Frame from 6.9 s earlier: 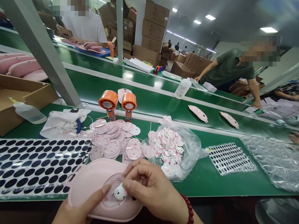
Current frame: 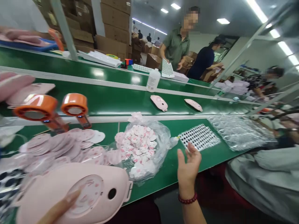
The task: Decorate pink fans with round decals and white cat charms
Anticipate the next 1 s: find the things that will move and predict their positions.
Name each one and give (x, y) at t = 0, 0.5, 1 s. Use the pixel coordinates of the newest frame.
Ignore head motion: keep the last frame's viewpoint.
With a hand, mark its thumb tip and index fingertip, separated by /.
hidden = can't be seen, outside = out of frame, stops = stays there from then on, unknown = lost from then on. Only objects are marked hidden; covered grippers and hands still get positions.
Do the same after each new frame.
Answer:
glue bottle with yellow nozzle: (172, 142) (183, 149) outside
right hand: (181, 149)/(189, 148) (177, 153)/(181, 144) outside/(97, 219)

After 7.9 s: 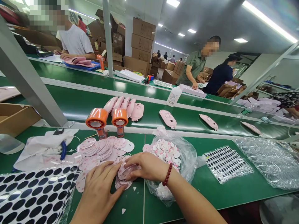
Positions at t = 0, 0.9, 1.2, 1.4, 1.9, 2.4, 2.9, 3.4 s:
left hand: (126, 184)/(122, 166) (124, 180)/(124, 164) (123, 180)/(125, 167) (126, 184)/(121, 171) (123, 186)/(120, 171) (120, 183)/(122, 172) (123, 188)/(124, 171) (119, 189)/(126, 173)
right hand: (125, 181)/(123, 168) (124, 196)/(130, 156) (132, 181)/(123, 156) (135, 177)/(127, 154) (122, 189)/(125, 170) (121, 189)/(127, 168) (127, 184)/(126, 169) (124, 191)/(126, 169)

